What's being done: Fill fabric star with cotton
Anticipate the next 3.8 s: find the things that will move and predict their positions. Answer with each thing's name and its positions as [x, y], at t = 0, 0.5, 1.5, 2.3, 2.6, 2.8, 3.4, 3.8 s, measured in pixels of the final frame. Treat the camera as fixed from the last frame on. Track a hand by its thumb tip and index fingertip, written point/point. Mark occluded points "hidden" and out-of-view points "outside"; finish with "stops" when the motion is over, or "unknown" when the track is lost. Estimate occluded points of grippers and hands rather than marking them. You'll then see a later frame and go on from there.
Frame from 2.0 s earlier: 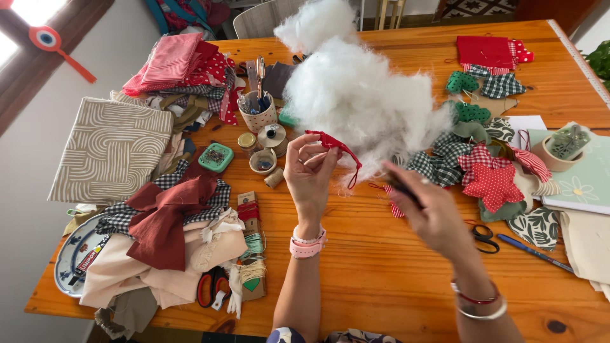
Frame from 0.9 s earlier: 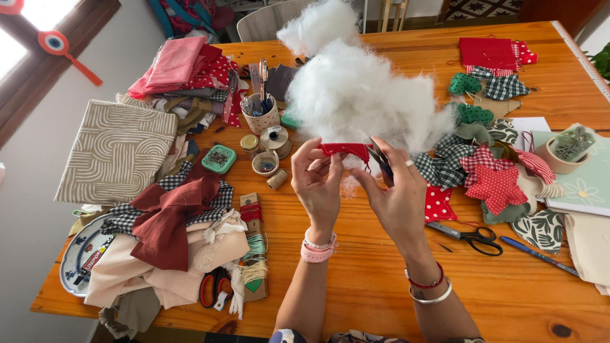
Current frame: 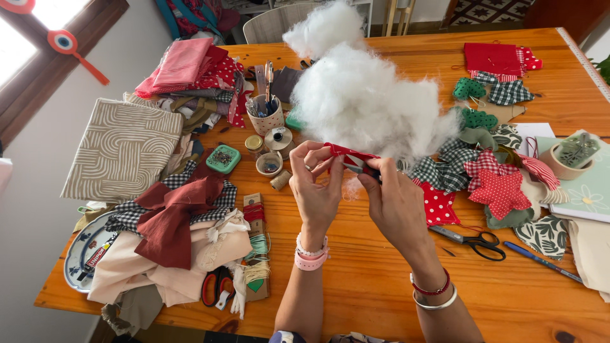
plain red fabric star: [349, 155] [351, 159] [347, 161] [346, 167] [335, 162] [338, 158] [337, 157] [342, 157]
left hand: [342, 156]/[321, 145] [344, 159]/[322, 146] [343, 163]/[320, 151] [347, 169]/[332, 156] [343, 166]/[336, 155] [342, 164]/[340, 154] [342, 161]/[336, 145] [345, 159]/[339, 153]
right hand: [357, 176]/[366, 163] [362, 169]/[368, 164] [358, 167]/[364, 166] [353, 172]/[355, 161] [349, 170]/[349, 165] [349, 170]/[350, 164] [344, 166]/[343, 160] [350, 162]/[347, 160]

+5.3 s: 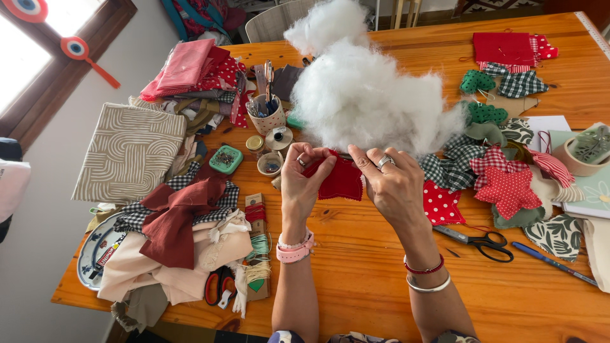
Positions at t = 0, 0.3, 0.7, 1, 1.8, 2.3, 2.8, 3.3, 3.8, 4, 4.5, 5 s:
plain red fabric star: [338, 177] [339, 177] [341, 174] [340, 174] [341, 178] [341, 179] [341, 179] [334, 168] [350, 168] [347, 162] [350, 154] [356, 165]
small dark thread snips: [349, 157] [347, 156] [347, 154] [345, 155] [349, 157] [349, 156] [351, 157] [395, 147] [432, 203] stops
left hand: [335, 157]/[316, 154] [334, 156]/[314, 154] [332, 156]/[311, 154] [332, 156]/[312, 147] [331, 154]/[312, 150] [332, 154]/[312, 151] [334, 154]/[313, 153] [324, 152]/[307, 151] [345, 157]/[333, 154] [339, 151]/[331, 154] [341, 152]/[345, 148] [345, 155]/[346, 150]
right hand: [367, 160]/[354, 151] [368, 161]/[355, 150] [370, 159]/[353, 148] [369, 157]/[351, 147] [370, 158]/[353, 149] [370, 157]/[352, 148] [370, 157]/[353, 149] [398, 158]/[398, 144] [354, 175]/[355, 155] [355, 155]/[352, 153] [351, 156]/[345, 152] [348, 157]/[352, 149]

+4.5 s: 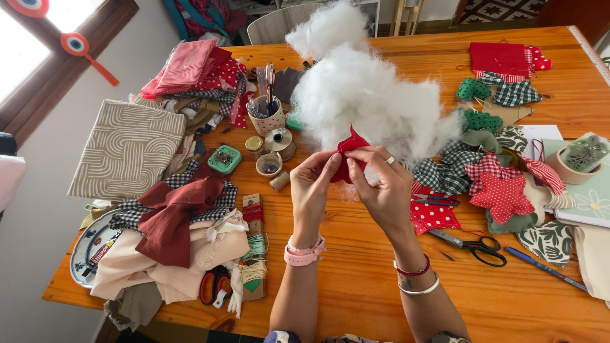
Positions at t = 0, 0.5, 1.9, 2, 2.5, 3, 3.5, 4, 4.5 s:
plain red fabric star: [350, 156] [356, 167] [353, 189] [340, 187] [362, 169] [361, 171] [335, 197] [342, 196] [336, 171]
small tuft of white cotton: hidden hidden hidden hidden hidden [400, 86] [337, 161] [352, 148] [351, 138]
left hand: [341, 155]/[345, 150] [345, 157]/[346, 153] [342, 166]/[345, 167] [331, 167]/[339, 164] [349, 163]/[368, 153] [353, 162]/[366, 155] [341, 170]/[340, 169] [344, 169]/[338, 171] [327, 143]/[332, 145]
right hand: [351, 158]/[346, 154] [348, 160]/[353, 152] [362, 149]/[359, 134] [357, 150]/[352, 127] [362, 126]/[357, 128] [408, 83]/[414, 73] [353, 178]/[346, 170] [357, 163]/[357, 161] [359, 147]/[360, 154]

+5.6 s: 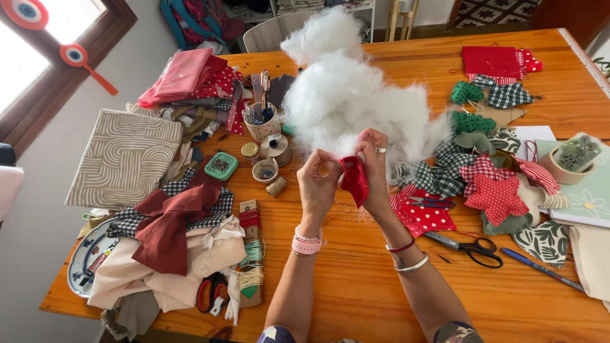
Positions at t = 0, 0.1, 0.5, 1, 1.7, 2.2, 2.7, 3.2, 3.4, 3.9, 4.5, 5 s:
plain red fabric star: [354, 180] [358, 179] [365, 172] [366, 180] [359, 181] [367, 188] [368, 173] [371, 189] [362, 178] [366, 184] [365, 179] [367, 195]
small tuft of white cotton: [345, 149] [346, 148] [343, 147] [349, 170] [351, 151] [357, 169] [349, 155] [361, 166] [352, 147] [363, 161] [347, 164] [352, 185]
left hand: [346, 159]/[337, 163] [350, 161]/[333, 160] [356, 164]/[332, 157] [365, 174]/[354, 169] [350, 162]/[343, 160] [363, 180]/[353, 191] [370, 171]/[348, 157] [373, 184]/[371, 189] [356, 163]/[350, 165] [367, 169]/[354, 166] [371, 182]/[352, 160] [367, 212]/[356, 208]
right hand: [347, 156]/[355, 152] [341, 163]/[355, 156] [367, 142]/[361, 135] [358, 151]/[355, 157] [370, 146]/[364, 156] [360, 153]/[359, 159] [377, 141]/[372, 150] [368, 151]/[366, 159] [369, 146]/[367, 151] [368, 150]/[365, 153] [369, 147]/[366, 156] [348, 171]/[351, 178]

